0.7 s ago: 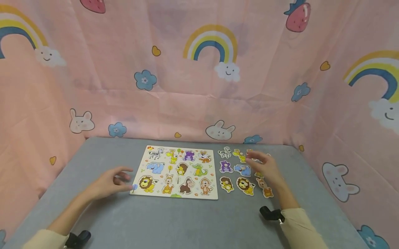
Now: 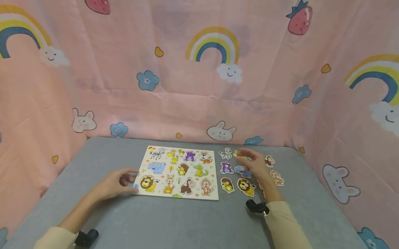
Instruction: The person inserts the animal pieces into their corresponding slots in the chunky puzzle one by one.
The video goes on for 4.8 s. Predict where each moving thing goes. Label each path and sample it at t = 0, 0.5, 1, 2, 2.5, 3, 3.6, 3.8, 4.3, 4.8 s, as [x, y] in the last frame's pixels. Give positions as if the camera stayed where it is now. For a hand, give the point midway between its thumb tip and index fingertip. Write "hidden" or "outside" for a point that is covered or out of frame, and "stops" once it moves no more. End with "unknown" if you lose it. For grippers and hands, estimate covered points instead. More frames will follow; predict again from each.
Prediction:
zebra puzzle piece: [226, 154] [226, 154] [226, 154] [225, 155] [225, 155] [222, 155] [220, 157] [219, 157] [212, 156] [203, 155]
right hand: [243, 153] [241, 152] [235, 151] [230, 152] [231, 153] [229, 152] [226, 154] [225, 154] [218, 153] [209, 152]

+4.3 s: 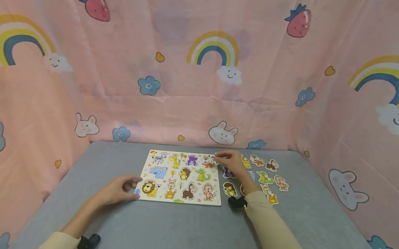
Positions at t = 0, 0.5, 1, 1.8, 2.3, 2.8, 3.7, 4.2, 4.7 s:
zebra puzzle piece: [214, 160] [205, 159] [193, 161] [176, 157] [169, 156] [162, 158] [157, 159] stops
right hand: [220, 157] [211, 156] [200, 156] [183, 154] [176, 154] [170, 154] [164, 155] stops

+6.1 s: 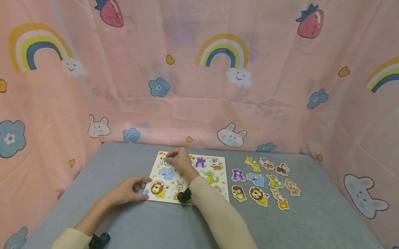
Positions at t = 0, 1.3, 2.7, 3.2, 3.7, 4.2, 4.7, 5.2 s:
right hand: [172, 158] [172, 158] [172, 156] [178, 152] [193, 149] [211, 148] [236, 149] [256, 151]

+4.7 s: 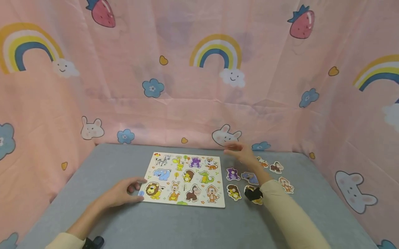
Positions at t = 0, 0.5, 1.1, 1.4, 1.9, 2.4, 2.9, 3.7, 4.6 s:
yellow giraffe puzzle piece: [247, 163] [247, 163] [247, 163] [247, 163] [247, 163] [248, 161] [239, 159] [224, 158] [207, 158]
right hand: [230, 148] [251, 150] [255, 156] [253, 160] [252, 160] [253, 158] [244, 156] [230, 155] [213, 155]

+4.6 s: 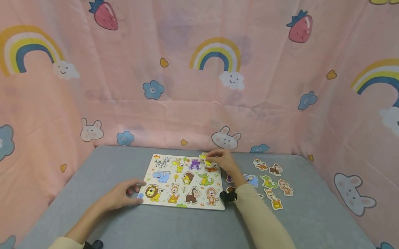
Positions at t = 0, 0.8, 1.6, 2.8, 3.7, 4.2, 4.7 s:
yellow giraffe puzzle piece: [206, 160] [189, 161] [180, 163] stops
right hand: [212, 157] [196, 158] [187, 160] stops

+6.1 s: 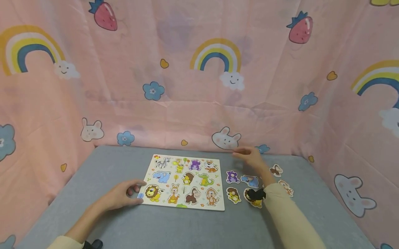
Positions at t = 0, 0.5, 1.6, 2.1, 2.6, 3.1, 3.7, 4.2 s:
purple hippo puzzle piece: [233, 177] [233, 177] [233, 177] [232, 177] [232, 177] [233, 172] [227, 168] [220, 165]
right hand: [238, 152] [248, 158] [239, 172] [235, 175] [236, 175] [237, 170] [231, 165] [224, 164]

